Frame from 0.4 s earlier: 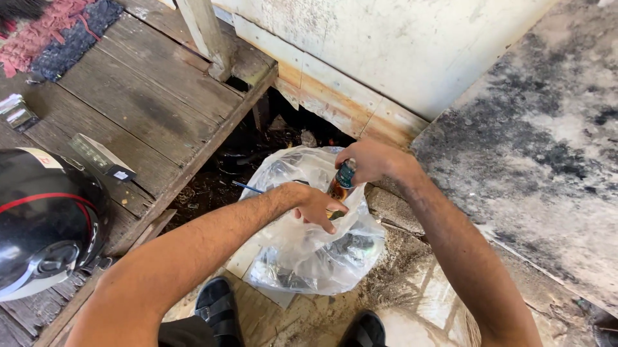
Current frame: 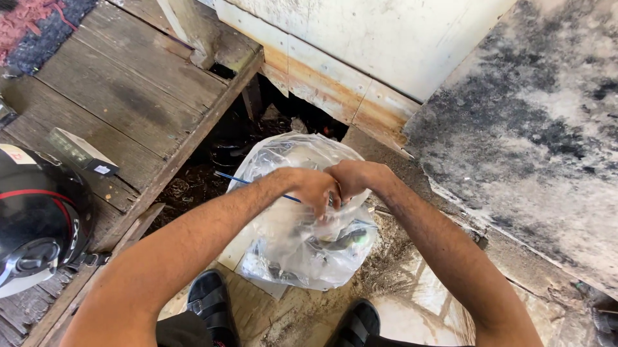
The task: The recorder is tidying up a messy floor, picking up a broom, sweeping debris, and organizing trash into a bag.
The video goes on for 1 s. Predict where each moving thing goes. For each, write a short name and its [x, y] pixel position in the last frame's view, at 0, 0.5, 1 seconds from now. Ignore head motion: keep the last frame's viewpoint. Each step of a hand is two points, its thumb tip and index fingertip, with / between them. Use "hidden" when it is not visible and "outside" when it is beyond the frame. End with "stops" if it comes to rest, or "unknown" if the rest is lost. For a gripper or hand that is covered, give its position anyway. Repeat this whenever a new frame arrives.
clear plastic trash bag: [304, 220] [311, 223] [300, 240]
left hand: [314, 225]/[336, 209] [317, 196]/[325, 181] [245, 148]/[241, 138]
right hand: [343, 206]/[329, 186] [347, 184]/[337, 179] [268, 150]/[260, 135]

